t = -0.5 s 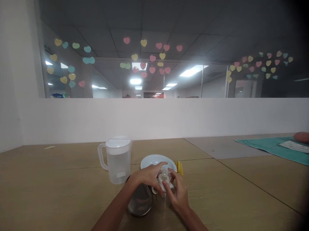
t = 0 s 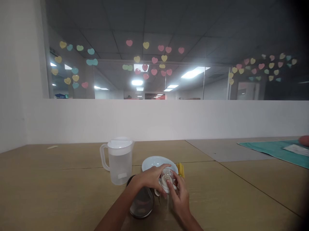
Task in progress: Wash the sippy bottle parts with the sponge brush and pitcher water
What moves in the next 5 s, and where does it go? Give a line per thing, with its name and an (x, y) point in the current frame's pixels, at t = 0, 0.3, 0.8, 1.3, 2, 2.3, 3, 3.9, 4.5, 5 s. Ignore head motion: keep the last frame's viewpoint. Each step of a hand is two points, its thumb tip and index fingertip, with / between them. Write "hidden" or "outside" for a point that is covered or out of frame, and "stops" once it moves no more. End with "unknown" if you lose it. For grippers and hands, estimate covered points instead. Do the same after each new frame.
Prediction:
clear dome cap: (167, 175) (168, 173) (184, 169) (172, 171) (166, 172) (166, 172) hidden hidden hidden hidden
clear silicone nipple: (167, 177) (167, 177) (166, 177) (161, 175) (160, 175) (161, 175) (161, 174) (162, 175) (163, 178) (163, 178)
left hand: (164, 198)/(171, 164) (164, 199)/(167, 161) (166, 200)/(167, 184) (161, 197)/(157, 182) (161, 198)/(157, 183) (161, 197)/(158, 183) (161, 199)/(166, 183) (162, 179)/(168, 168) (165, 175)/(165, 176) (165, 175)/(165, 176)
right hand: (169, 180)/(170, 171) (170, 181)/(172, 169) (180, 176)/(188, 166) (172, 176)/(171, 166) (170, 176)/(166, 166) (169, 176)/(166, 168) (162, 188)/(162, 172) (160, 188)/(162, 181) (160, 188)/(164, 183) (160, 188)/(164, 183)

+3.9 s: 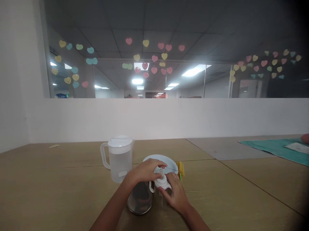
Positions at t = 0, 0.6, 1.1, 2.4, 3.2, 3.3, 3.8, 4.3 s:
left hand: (162, 177)/(168, 166) (165, 173)/(165, 174) (164, 173)/(165, 174) (163, 172)/(161, 174) (164, 173)/(160, 173) (164, 172)/(160, 172) (164, 171)/(160, 174) (163, 164)/(157, 168)

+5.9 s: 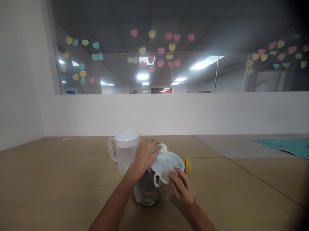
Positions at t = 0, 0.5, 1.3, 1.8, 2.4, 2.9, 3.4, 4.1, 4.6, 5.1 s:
white screw collar: (162, 149) (161, 148) (160, 153) (161, 155) (183, 171) (182, 174) (179, 174) (179, 166) (176, 171) (175, 171)
clear silicone nipple: hidden hidden hidden hidden (179, 169) (179, 169) (179, 169) (160, 164) hidden hidden
clear disc with weighted straw: (172, 173) (186, 169) (180, 166) (173, 167) hidden hidden hidden hidden hidden hidden
left hand: (160, 146)/(161, 144) (158, 145)/(160, 144) (159, 148)/(160, 148) (160, 150)/(162, 150) (184, 170)/(189, 166) (187, 168)/(186, 172) (181, 159)/(183, 165) (160, 164)/(161, 160) (114, 134)/(112, 132) (116, 135)/(114, 133)
right hand: (173, 180)/(169, 173) (183, 172)/(182, 169) (179, 168)/(178, 163) (173, 172)/(170, 169) (180, 175)/(183, 164) (178, 176)/(181, 166) unknown

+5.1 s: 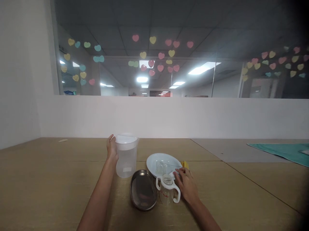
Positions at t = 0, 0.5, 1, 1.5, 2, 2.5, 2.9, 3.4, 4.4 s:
translucent lidded pitcher: (127, 156) (122, 152) (130, 148) (132, 148) (132, 150) (138, 156) (140, 154) (145, 156) (151, 155)
left hand: (115, 137)/(114, 135) (135, 139)/(133, 132) (145, 141)/(143, 133) (144, 141)/(142, 132) (136, 135)/(133, 128) (156, 145)/(155, 134) (158, 146)/(157, 134) (161, 148)/(160, 137) (166, 152)/(168, 139)

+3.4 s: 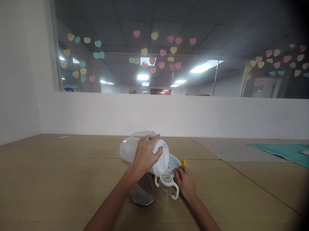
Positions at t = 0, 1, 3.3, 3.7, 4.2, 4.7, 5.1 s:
translucent lidded pitcher: (144, 153) (151, 153) (125, 153) stops
clear disc with weighted straw: hidden hidden hidden hidden (158, 156) (159, 154) (160, 149)
yellow sponge brush with green handle: (185, 164) (185, 164) (185, 169) (191, 168) (185, 159) (177, 161) (178, 159)
left hand: (160, 146)/(160, 135) (166, 150)/(168, 137) (167, 165)/(165, 174) (167, 164)/(162, 176) (157, 148)/(161, 153) (160, 145)/(162, 148) (158, 146)/(159, 148)
right hand: (175, 170)/(174, 171) (175, 170)/(174, 171) (183, 179)/(182, 179) (188, 173)/(188, 171) (187, 168)/(189, 161) (182, 173)/(178, 164) (181, 170)/(179, 162)

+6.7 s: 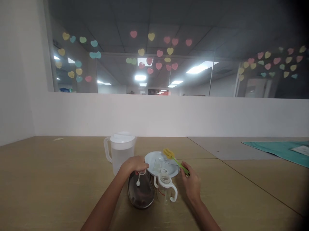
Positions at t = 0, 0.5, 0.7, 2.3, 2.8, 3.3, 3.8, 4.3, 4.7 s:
clear dome cap: (158, 164) (158, 164) (158, 164) (157, 155) (156, 152) (146, 168) (139, 179) stops
clear disc with weighted straw: (142, 173) (144, 179) (145, 179) (141, 178) stops
left hand: (147, 167)/(143, 173) (151, 179)/(147, 174) (145, 182)/(147, 178) (148, 169)/(150, 162) (156, 154)/(156, 145) (140, 174)/(140, 169) (141, 179)/(143, 171) (141, 176)/(143, 169) (147, 166)/(150, 162)
right hand: (183, 167)/(181, 162) (178, 166)/(179, 162) (181, 163)/(181, 164) (185, 162)/(185, 164) (185, 162)/(185, 162) (187, 162)/(189, 164) stops

